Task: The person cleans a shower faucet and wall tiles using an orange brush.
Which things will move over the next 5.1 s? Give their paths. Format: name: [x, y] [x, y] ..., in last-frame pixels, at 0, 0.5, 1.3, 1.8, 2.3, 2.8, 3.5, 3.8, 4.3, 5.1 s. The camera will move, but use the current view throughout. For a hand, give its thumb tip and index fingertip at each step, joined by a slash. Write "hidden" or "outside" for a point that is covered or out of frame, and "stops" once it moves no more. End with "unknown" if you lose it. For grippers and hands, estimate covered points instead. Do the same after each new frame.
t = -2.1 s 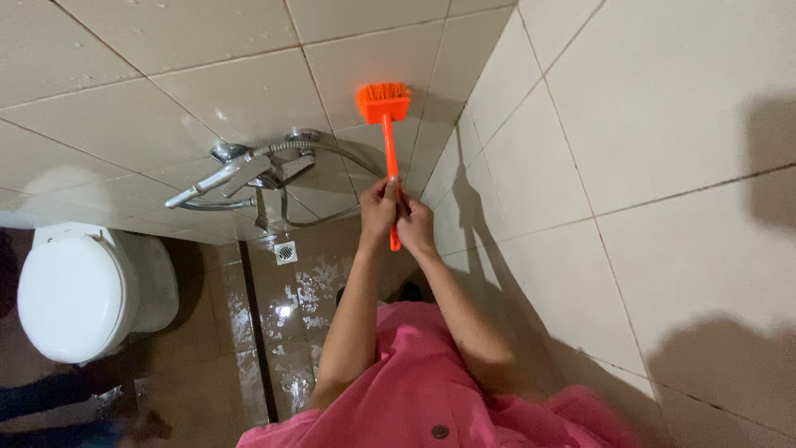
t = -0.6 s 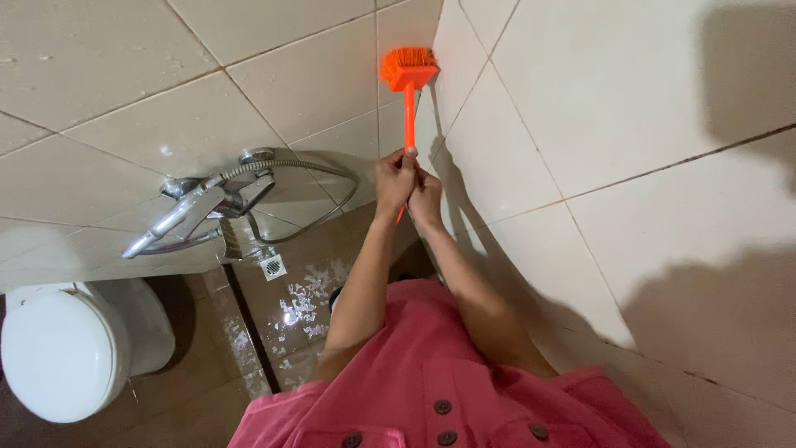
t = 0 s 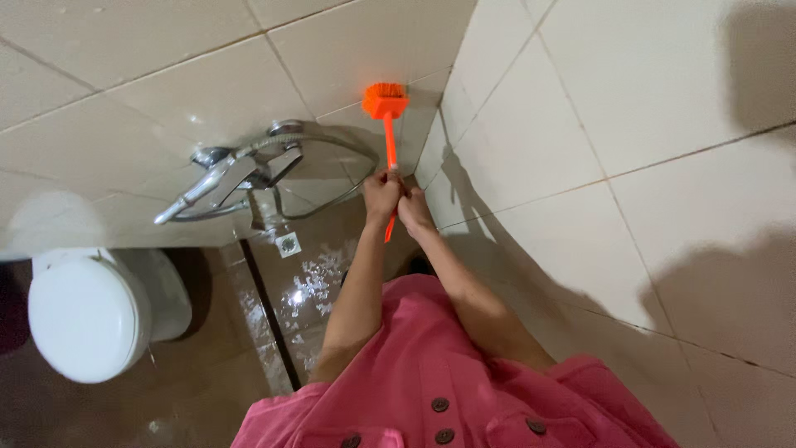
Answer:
orange scrub brush: [389, 137] [342, 155] [350, 123] [343, 123] [336, 116] [330, 113] [326, 113] [322, 111] [321, 115] [321, 135]
left hand: [395, 166]/[402, 182] [347, 183]/[356, 195] [356, 161]/[365, 171] [354, 160]/[365, 170] [349, 153]/[361, 165] [343, 155]/[354, 165] [339, 154]/[350, 160] [334, 151]/[347, 161] [331, 156]/[343, 167] [330, 174]/[344, 183]
right hand: [397, 186]/[394, 198] [354, 200]/[351, 210] [361, 181]/[359, 192] [362, 176]/[359, 186] [355, 171]/[356, 181] [350, 173]/[348, 182] [349, 175]/[348, 186] [349, 174]/[349, 184] [342, 176]/[341, 187] [346, 191]/[348, 200]

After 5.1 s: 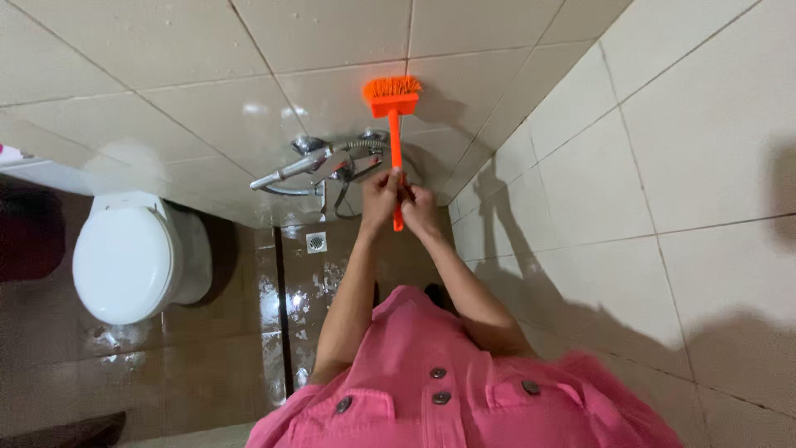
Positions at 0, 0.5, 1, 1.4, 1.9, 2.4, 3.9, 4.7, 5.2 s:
orange scrub brush: [396, 133] [388, 135] [390, 118] [406, 108] [396, 116] [365, 120] [351, 82] [425, 130] [406, 141]
left hand: [396, 169]/[404, 181] [390, 170]/[398, 182] [393, 161]/[401, 173] [411, 153]/[419, 169] [397, 158]/[405, 172] [371, 160]/[385, 173] [354, 144]/[361, 142] [430, 161]/[437, 169] [418, 169]/[425, 173]
right hand: [401, 190]/[400, 200] [394, 189]/[390, 195] [398, 183]/[391, 188] [414, 177]/[405, 179] [400, 179]/[393, 189] [380, 187]/[377, 193] [364, 167]/[357, 165] [436, 185]/[430, 188] [426, 192]/[419, 188]

